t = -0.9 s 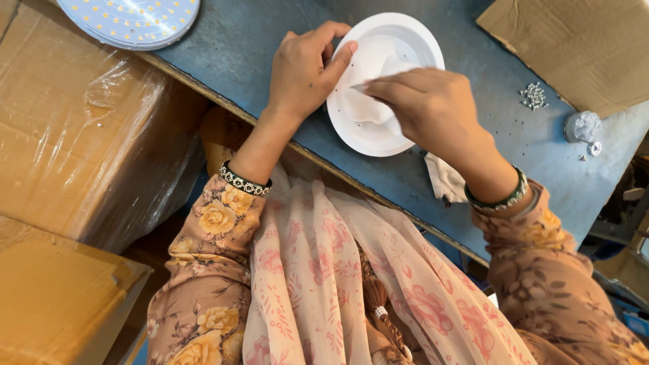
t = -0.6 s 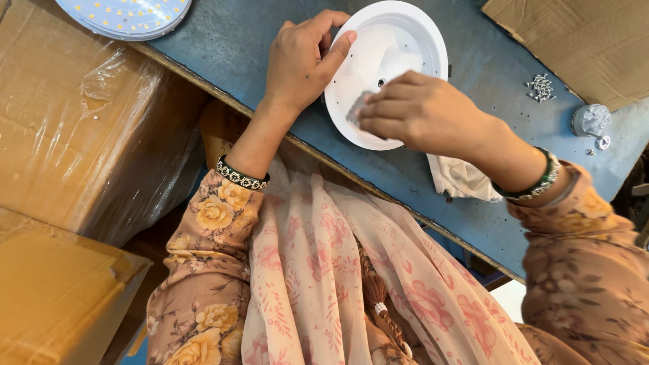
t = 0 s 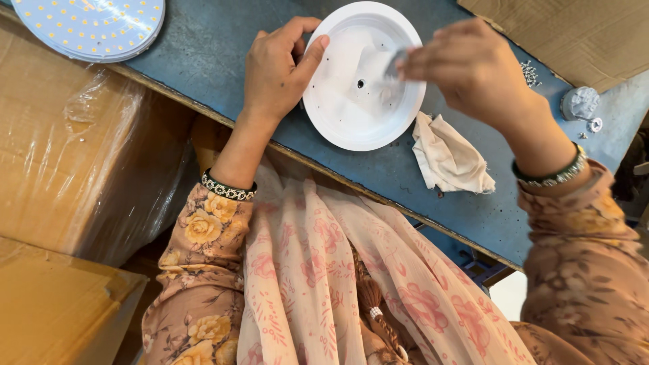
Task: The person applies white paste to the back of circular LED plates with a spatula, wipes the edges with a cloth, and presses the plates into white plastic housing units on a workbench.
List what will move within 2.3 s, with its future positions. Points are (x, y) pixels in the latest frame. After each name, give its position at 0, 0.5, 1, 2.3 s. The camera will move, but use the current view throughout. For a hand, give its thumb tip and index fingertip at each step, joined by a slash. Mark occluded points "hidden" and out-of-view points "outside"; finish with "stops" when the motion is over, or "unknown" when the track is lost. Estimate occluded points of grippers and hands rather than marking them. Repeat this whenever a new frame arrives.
small metal spatula: (399, 65) (369, 50) (393, 82) (437, 71)
left hand: (326, 39)/(321, 33) (327, 40)/(321, 33) (327, 42)/(321, 32) (186, 28)/outside
right hand: (425, 69)/(403, 76) (399, 68)/(375, 62) (410, 92)/(394, 90) (451, 68)/(446, 60)

